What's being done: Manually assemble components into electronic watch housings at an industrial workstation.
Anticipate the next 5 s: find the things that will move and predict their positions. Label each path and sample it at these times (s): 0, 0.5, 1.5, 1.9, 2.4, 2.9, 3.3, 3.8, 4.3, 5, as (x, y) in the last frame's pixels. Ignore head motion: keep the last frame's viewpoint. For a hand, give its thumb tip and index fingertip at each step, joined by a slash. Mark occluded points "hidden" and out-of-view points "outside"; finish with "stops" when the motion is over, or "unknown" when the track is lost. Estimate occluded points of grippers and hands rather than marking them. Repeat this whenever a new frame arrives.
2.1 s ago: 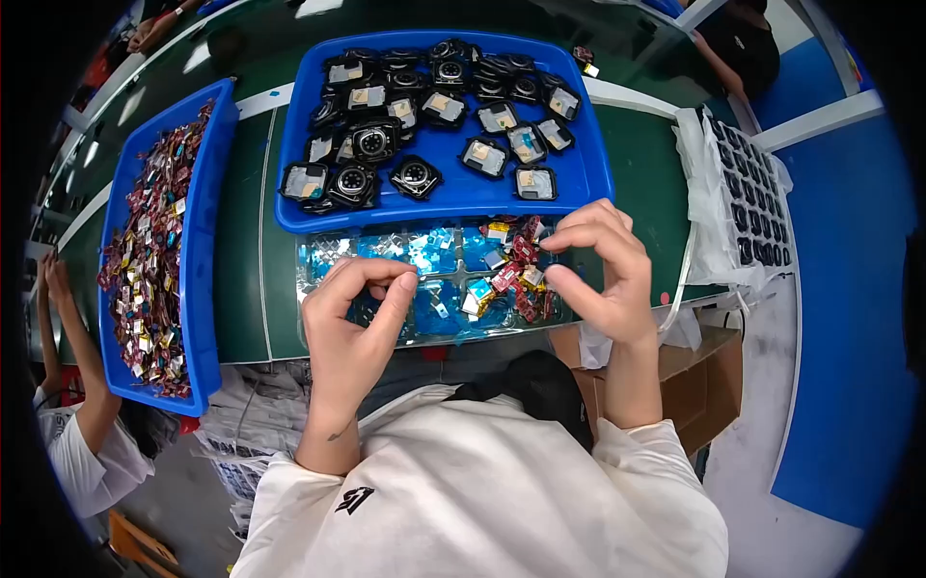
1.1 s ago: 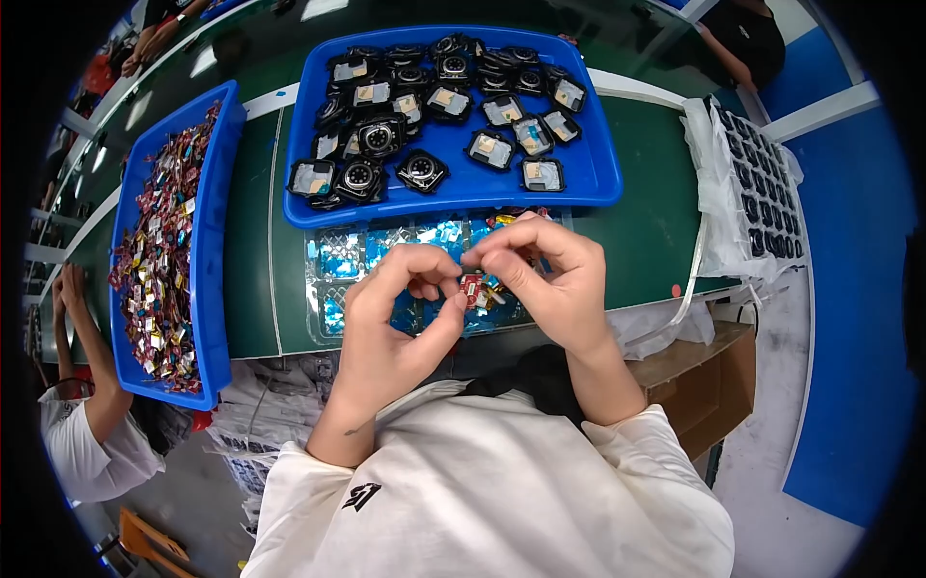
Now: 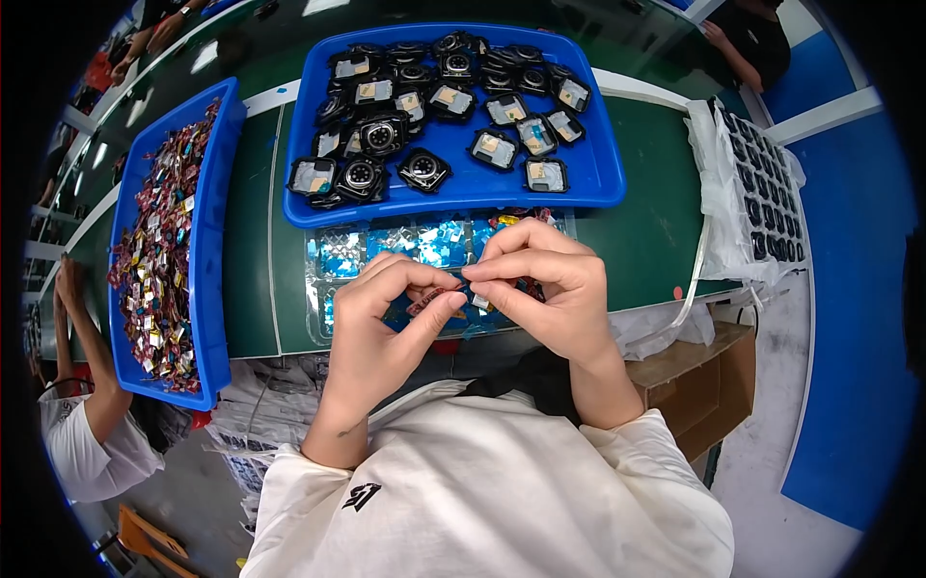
red circuit board with wired battery: (431, 296) (420, 307) (389, 302) (397, 306) (407, 300) (403, 291) (400, 294) (402, 289) (428, 273) (453, 271)
black watch housing: (546, 176) (546, 176) (546, 176) (545, 173) (457, 257) (454, 264) (448, 262) (444, 258) (464, 251) (474, 260)
left hand: (457, 298)/(451, 281) (456, 307)/(454, 295) (425, 296)/(422, 288) (431, 300)/(429, 294) (447, 283)/(444, 275) (435, 272)/(433, 267) (432, 271)/(431, 268) (433, 266)/(430, 263) (440, 271)/(435, 255) (443, 287)/(448, 276)
right hand: (483, 281)/(473, 272) (482, 298)/(486, 280) (498, 246)/(483, 219) (559, 177)/(560, 146) (463, 259)/(455, 215) (457, 275)/(443, 233) (453, 267)/(443, 232) (453, 265)/(443, 230) (476, 241)/(467, 219) (477, 258)/(476, 241)

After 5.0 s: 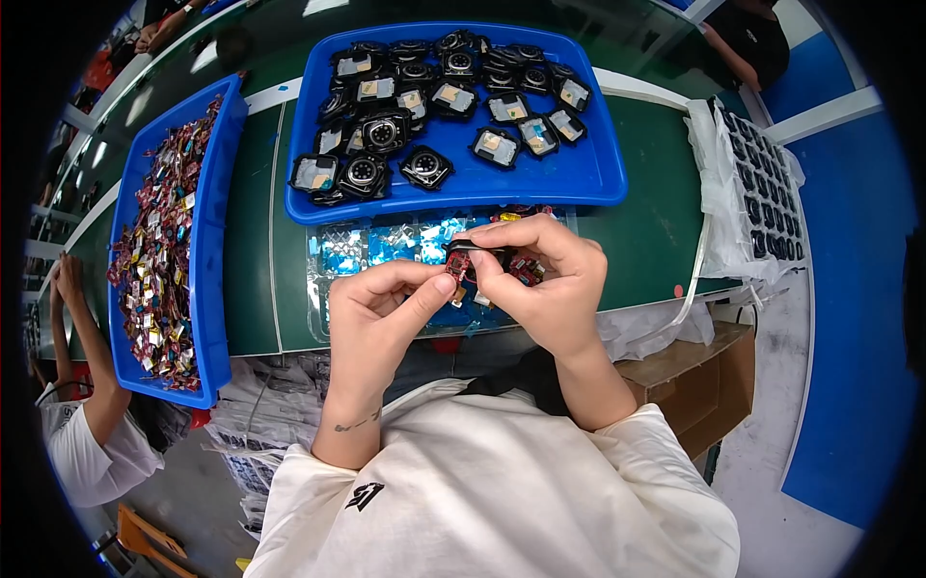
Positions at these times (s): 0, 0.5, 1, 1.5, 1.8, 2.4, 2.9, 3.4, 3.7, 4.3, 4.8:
red circuit board with wired battery: (457, 266) (459, 260) (463, 262) (485, 321) (493, 144) (574, 38) (564, 28) hidden hidden hidden hidden
black watch housing: (477, 256) (475, 259) (480, 256) (495, 315) (489, 142) (579, 42) hidden hidden hidden hidden hidden
red circuit board with wired battery: hidden hidden hidden hidden (515, 269) (515, 269) (522, 265) (495, 265) (477, 276) (461, 264) (454, 284)
left hand: (447, 283)/(451, 272) (447, 272)/(441, 260) (457, 271)/(448, 257) (478, 321)/(478, 303) (443, 271)/(439, 225) (426, 275)/(421, 235) (445, 274)/(445, 250) (456, 285)/(447, 246) (462, 293)/(453, 246) (447, 295)/(453, 273) (433, 286)/(436, 264)
right hand: (480, 254)/(480, 237) (473, 265)/(478, 242) (476, 257)/(481, 235) (512, 336)/(496, 323) (534, 149)/(520, 142) (592, 35)/(588, 39) (536, 265)/(530, 240) (493, 275)/(493, 258) (474, 292)/(468, 268) (475, 299)/(482, 267) (467, 298)/(473, 274)

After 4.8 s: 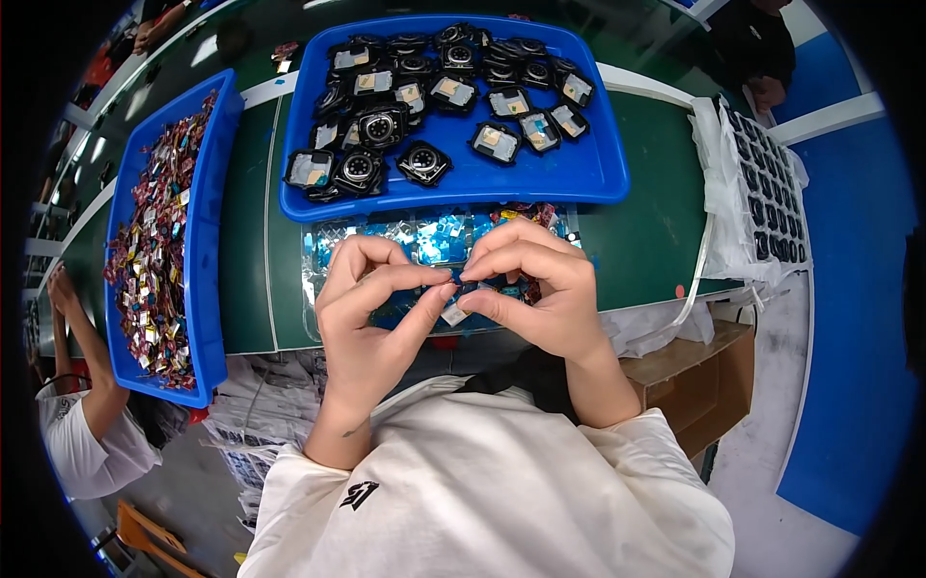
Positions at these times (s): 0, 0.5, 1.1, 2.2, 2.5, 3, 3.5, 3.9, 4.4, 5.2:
red circuit board with wired battery: (450, 285) (420, 297) (391, 299) (401, 284) (398, 282) (428, 267) (449, 260) (450, 259) (479, 235) (560, 18)
black watch housing: (496, 142) (496, 142) (496, 142) (447, 255) (441, 255) (463, 243) (472, 252) (462, 257) (487, 230) (559, 17)
left hand: (428, 286)/(432, 263) (452, 297)/(448, 285) (429, 299)/(426, 291) (432, 268)/(430, 262) (430, 263)/(425, 259) (434, 274)/(425, 259) (436, 279)/(437, 275) (433, 276)/(428, 272) (411, 278)/(395, 279) (286, 267)/(304, 301)
right hand: (464, 298)/(470, 274) (479, 279)/(479, 271) (495, 244)/(486, 231) (454, 274)/(442, 230) (450, 269)/(440, 233) (467, 240)/(468, 214) (462, 251)/(471, 231) (450, 266)/(466, 247) (498, 212)/(491, 191) (607, 27)/(608, 33)

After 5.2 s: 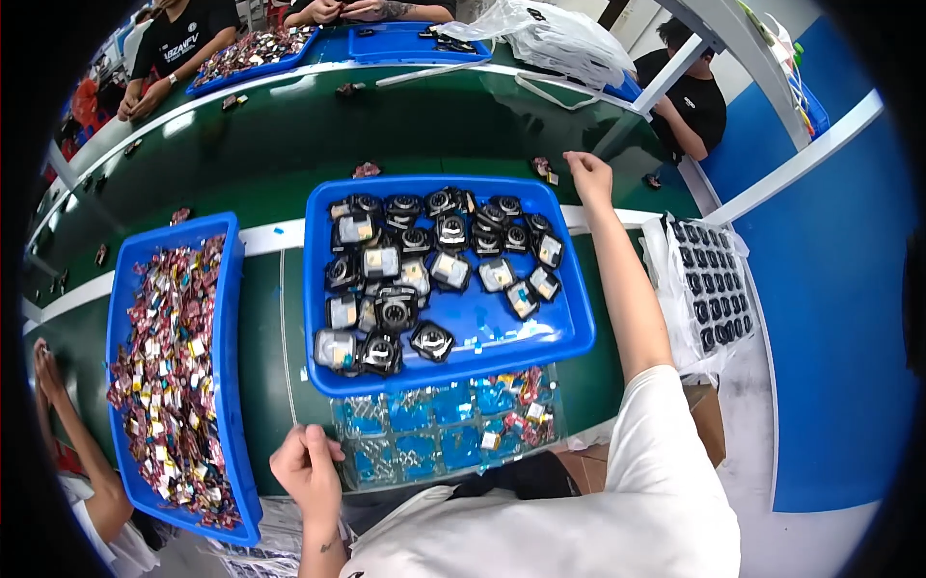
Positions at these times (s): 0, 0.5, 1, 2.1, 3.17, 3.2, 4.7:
red circuit board with wired battery: hidden (519, 369) (515, 381) (399, 412) (462, 407) (461, 406) (409, 413)
left hand: (312, 422)/(329, 448) (304, 399)/(315, 387) (306, 393)/(312, 384) (392, 422)/(385, 414) (453, 417)/(454, 406) (453, 418)/(454, 407) (421, 411)/(420, 406)
right hand: (567, 156)/(566, 159) (522, 330)/(525, 316) (526, 379)/(526, 371) (427, 414)/(425, 375) (491, 404)/(484, 390) (489, 404)/(481, 390) (490, 395)/(483, 386)

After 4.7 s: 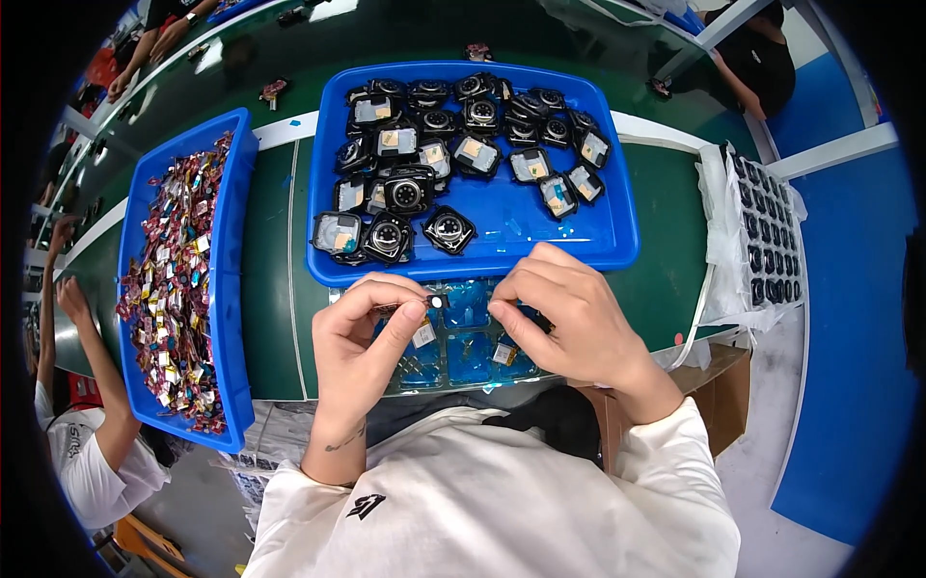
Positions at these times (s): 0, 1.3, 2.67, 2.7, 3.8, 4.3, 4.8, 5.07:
red circuit board with wired battery: (412, 311) (407, 328) (489, 310) (493, 308) (508, 328) (536, 437) (650, 56) (681, 82)
black watch housing: hidden (498, 255) (532, 291) (533, 290) (517, 333) (539, 448) (653, 63) (681, 82)
left hand: (424, 308)/(424, 302) (447, 311)/(448, 301) (473, 305)/(465, 286) (472, 306)/(463, 289) (473, 336)/(465, 328) (503, 419)/(489, 411) (460, 357)/(464, 336) (454, 365)/(457, 343)
right hand: (509, 299)/(500, 287) (504, 278)/(502, 232) (507, 278)/(515, 248) (507, 279)/(517, 249) (503, 333)/(503, 300) (539, 426)/(530, 424) (672, 71)/(660, 71) (684, 96)/(685, 94)

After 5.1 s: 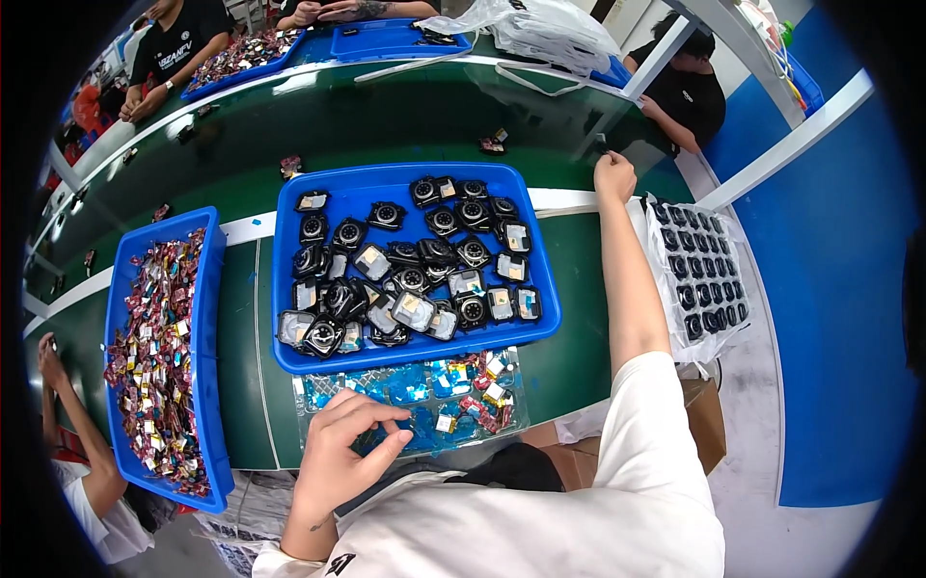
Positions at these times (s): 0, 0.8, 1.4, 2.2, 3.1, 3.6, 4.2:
red circuit board with wired battery: (600, 143) (575, 201) stops
black watch housing: (600, 143) (575, 201) stops
red circuit board with wired battery: (473, 407) (473, 407) (473, 404) (419, 397) (425, 410) (405, 416) (395, 429)
left hand: (403, 433)/(402, 414) (368, 409)/(388, 384) (364, 396)/(374, 374) (408, 404)/(391, 373) (409, 417)/(409, 395) (425, 421)/(419, 408) (422, 428)/(419, 424)
right hand: (607, 155)/(609, 152) (507, 305)/(498, 276) (476, 411)/(469, 392) (446, 379)/(439, 365) (440, 409)/(439, 395) (444, 407)/(448, 398) (443, 411)/(446, 414)

